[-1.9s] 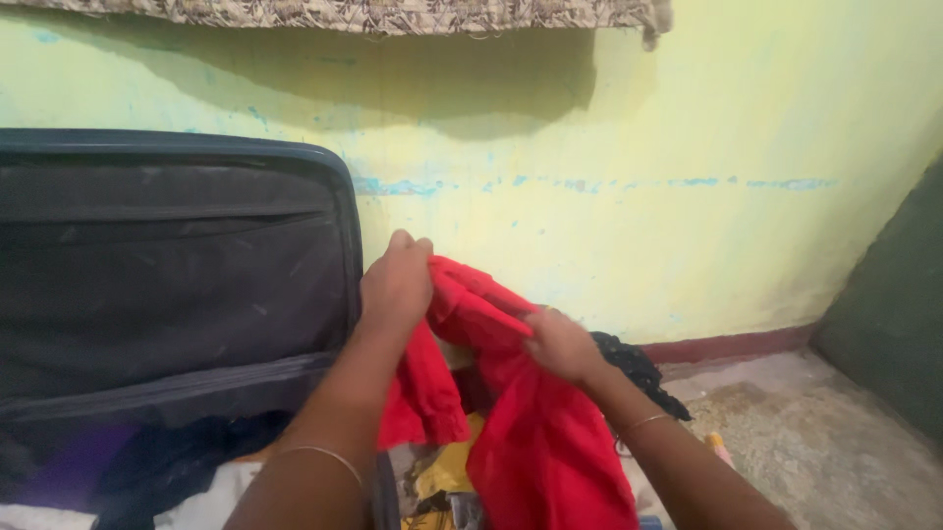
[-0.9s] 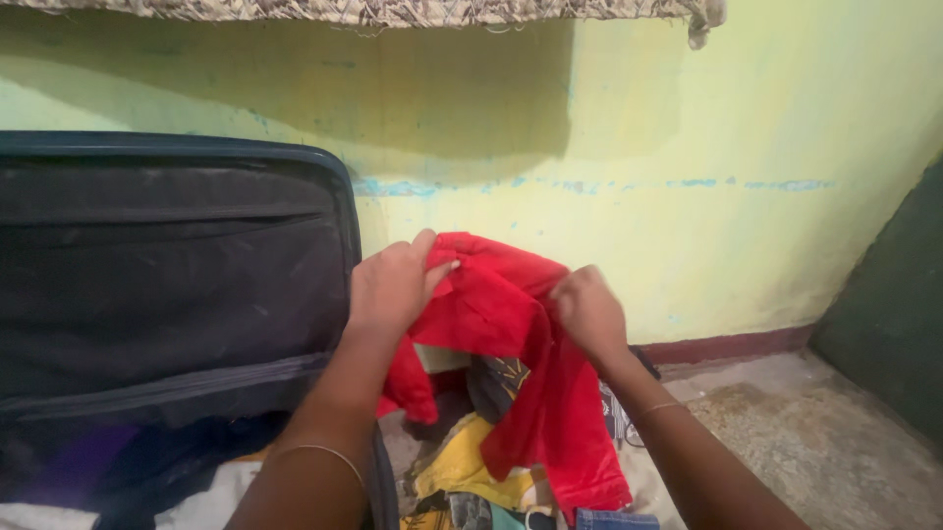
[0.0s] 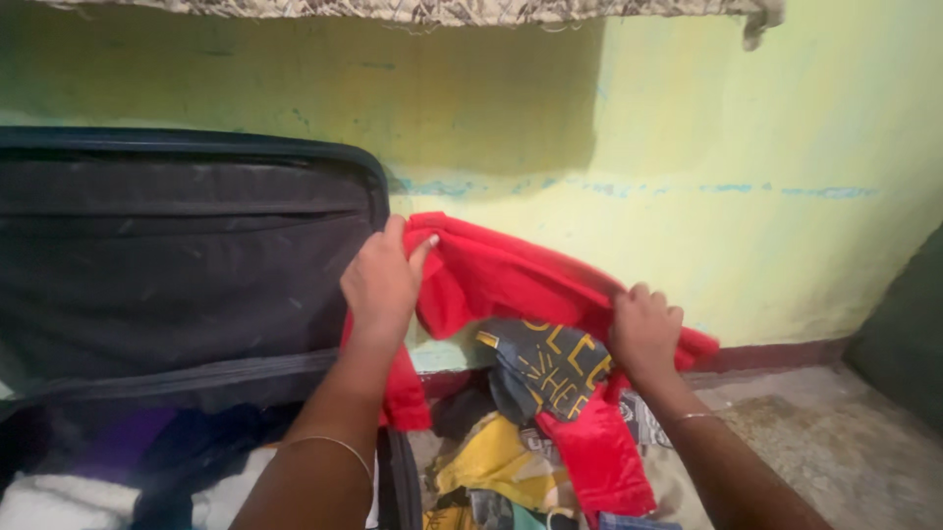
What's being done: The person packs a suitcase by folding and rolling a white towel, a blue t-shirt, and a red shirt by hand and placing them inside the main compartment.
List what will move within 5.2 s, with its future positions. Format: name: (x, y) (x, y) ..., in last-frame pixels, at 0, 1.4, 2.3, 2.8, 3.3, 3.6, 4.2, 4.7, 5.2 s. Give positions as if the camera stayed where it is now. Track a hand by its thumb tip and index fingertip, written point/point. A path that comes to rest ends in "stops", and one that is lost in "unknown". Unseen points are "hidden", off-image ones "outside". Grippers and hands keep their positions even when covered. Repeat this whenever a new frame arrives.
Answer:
red cotton garment: (508, 287) (499, 376) (506, 353) (515, 331) (498, 340) (492, 335) (457, 343) (476, 372) (488, 357)
left hand: (431, 235)/(400, 231) (442, 293)/(434, 282) (504, 271)/(510, 269) (486, 242)/(493, 238) (480, 222)/(476, 224) (480, 231)/(493, 234) (465, 236)/(475, 229) (505, 313)/(491, 269) (500, 302)/(496, 306)
right hand: (624, 317)/(622, 308) (490, 312)/(477, 324) (564, 221)/(526, 238) (540, 231)/(515, 236) (512, 268)/(500, 236) (527, 273)/(510, 270) (492, 316)/(500, 242) (554, 269)/(546, 267) (574, 266)/(578, 260)

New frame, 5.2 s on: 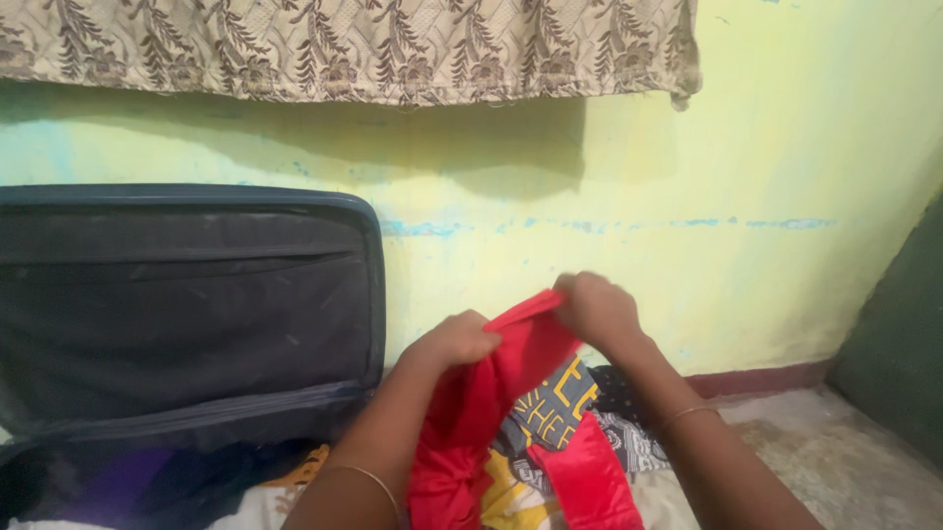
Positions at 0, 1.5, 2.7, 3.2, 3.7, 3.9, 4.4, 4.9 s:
red cotton garment: (479, 390) (473, 387) (457, 356) (446, 323) (456, 372) (458, 371) (475, 369) (458, 397)
left hand: (490, 336)/(487, 341) (467, 299)/(471, 269) (449, 256)/(449, 263) (428, 235)/(410, 232) (450, 267)/(463, 287) (448, 265)/(463, 284) (466, 313)/(456, 304) (438, 303)/(417, 295)
right hand: (558, 301)/(562, 295) (522, 317)/(521, 286) (477, 366)/(487, 393) (460, 341)/(458, 342) (494, 294)/(473, 292) (510, 287)/(492, 275) (529, 283)/(517, 292) (511, 301)/(517, 298)

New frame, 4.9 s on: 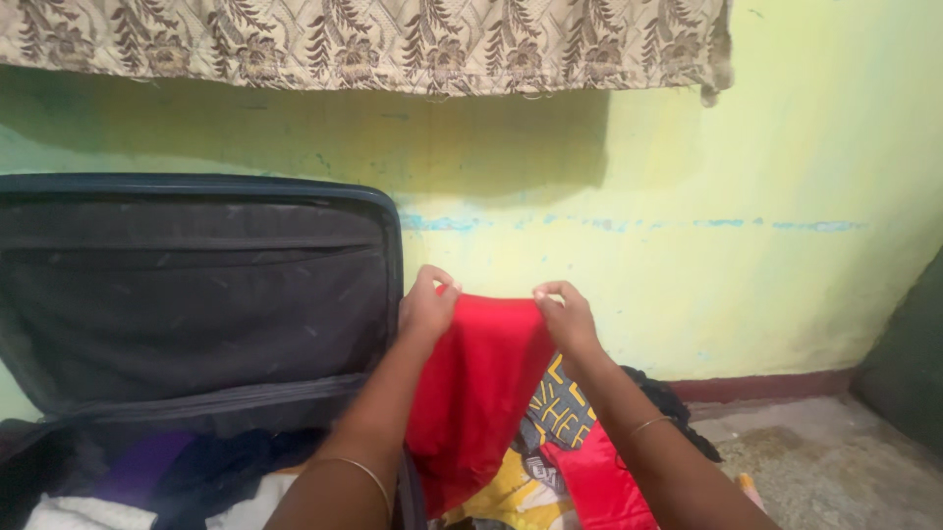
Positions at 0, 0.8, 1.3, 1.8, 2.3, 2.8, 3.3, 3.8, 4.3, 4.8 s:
red cotton garment: (474, 386) (485, 395) (516, 322) (514, 322) (518, 374) (522, 372) (500, 377) (516, 374) (512, 380) (507, 357)
left hand: (456, 291)/(435, 282) (503, 306)/(500, 315) (494, 255)/(514, 275) (495, 274)/(508, 271) (527, 293)/(522, 268) (530, 308)/(538, 314) (511, 279)/(504, 284) (457, 273)/(448, 293) (492, 286)/(489, 304) (492, 268)/(487, 288)
right hand: (531, 291)/(536, 288) (501, 346)/(487, 328) (557, 256)/(548, 254) (563, 238)/(552, 234) (542, 296)/(544, 307) (558, 319)/(539, 315) (552, 289)/(541, 301) (569, 267)/(566, 279) (577, 288)/(560, 290) (585, 295)/(557, 326)

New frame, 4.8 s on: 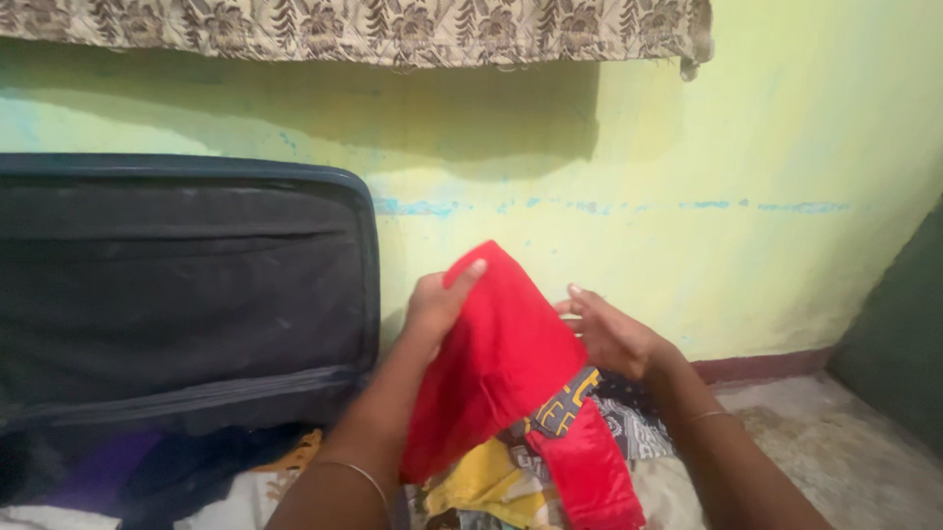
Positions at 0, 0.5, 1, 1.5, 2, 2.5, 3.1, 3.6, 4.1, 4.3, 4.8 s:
red cotton garment: (494, 353) (516, 353) (520, 317) (527, 349) (513, 375) (508, 385) (507, 365) (494, 352) (514, 327) (502, 307) (502, 320)
left hand: (476, 263)/(472, 283) (496, 285)/(448, 299) (490, 235)/(531, 252) (534, 270)/(542, 280) (490, 252)/(505, 290) (502, 295)/(509, 307) (462, 279)/(441, 310) (450, 271)/(450, 297) (462, 291)/(457, 329) (441, 284)/(504, 303) (438, 273)/(513, 272)
right hand: (571, 288)/(544, 320) (537, 312)/(514, 300) (545, 259)/(520, 254) (533, 297)/(554, 299) (530, 331)/(515, 329) (540, 323)/(515, 318) (544, 294)/(546, 289) (555, 284)/(503, 318) (527, 300)/(514, 299) (513, 277)/(497, 276) (513, 270)/(488, 294)

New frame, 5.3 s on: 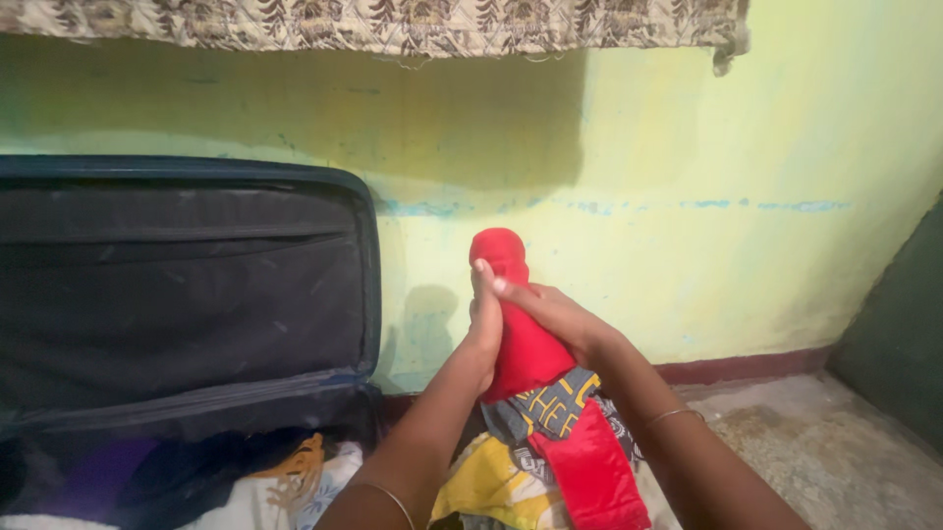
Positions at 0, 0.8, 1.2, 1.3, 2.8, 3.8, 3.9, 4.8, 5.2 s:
red cotton garment: (516, 327) (511, 327) (540, 348) (538, 348) (414, 254) (287, 394) (265, 421) outside outside
left hand: (480, 267)/(490, 277) (507, 284)/(493, 279) (557, 320)/(552, 306) (556, 309)/(552, 309) (440, 239)/(399, 238) (274, 323)/(274, 339) (246, 349)/(250, 351) (216, 492)/(199, 514) outside/(195, 525)
right hand: (499, 282)/(485, 305) (538, 294)/(532, 309) (563, 254)/(541, 277) (568, 253)/(539, 276) (475, 246)/(458, 239) (378, 329)/(375, 327) (363, 352)/(352, 353) (302, 508)/(311, 520) outside/(296, 514)

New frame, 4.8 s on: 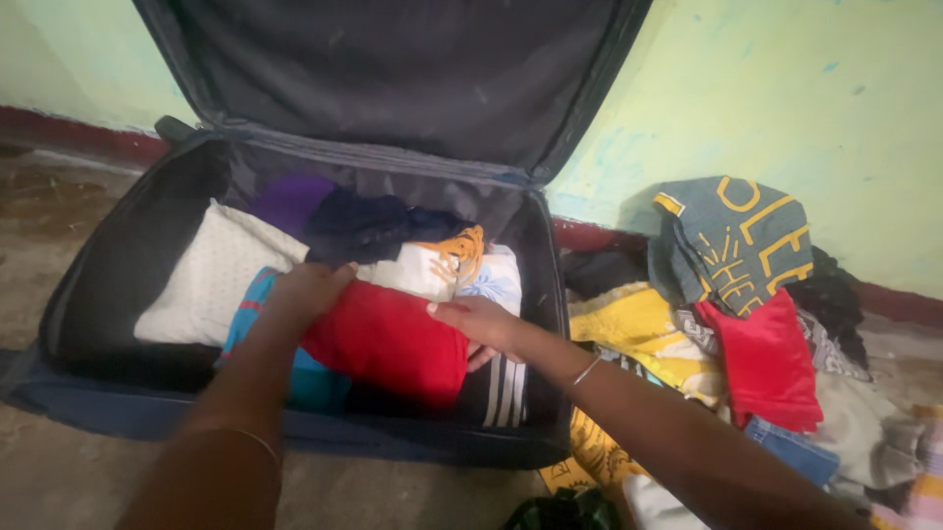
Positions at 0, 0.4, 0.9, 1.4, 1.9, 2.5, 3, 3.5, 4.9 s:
red cotton garment: (390, 342) (383, 368) (385, 381) (427, 361) (427, 361) hidden hidden hidden hidden
shiny red satin shorts: (763, 358) (763, 358) (763, 358) (763, 358) (763, 358) (731, 380) (728, 343) (759, 240) (817, 176)
left hand: (349, 269)/(331, 282) (338, 297)/(332, 289) (380, 315)/(367, 294) (494, 160)/(482, 171) (672, 156)/(646, 170) (691, 317)/(665, 307) (706, 334)/(666, 293) (684, 183)/(659, 169) (714, 65)/(717, 114)
right hand: (430, 307)/(430, 321) (410, 322)/(419, 311) (398, 321)/(398, 310) (554, 149)/(538, 169) (769, 145)/(745, 155) (709, 354)/(738, 341) (717, 294)/(729, 304) (782, 175)/(782, 178) (771, 86)/(794, 58)

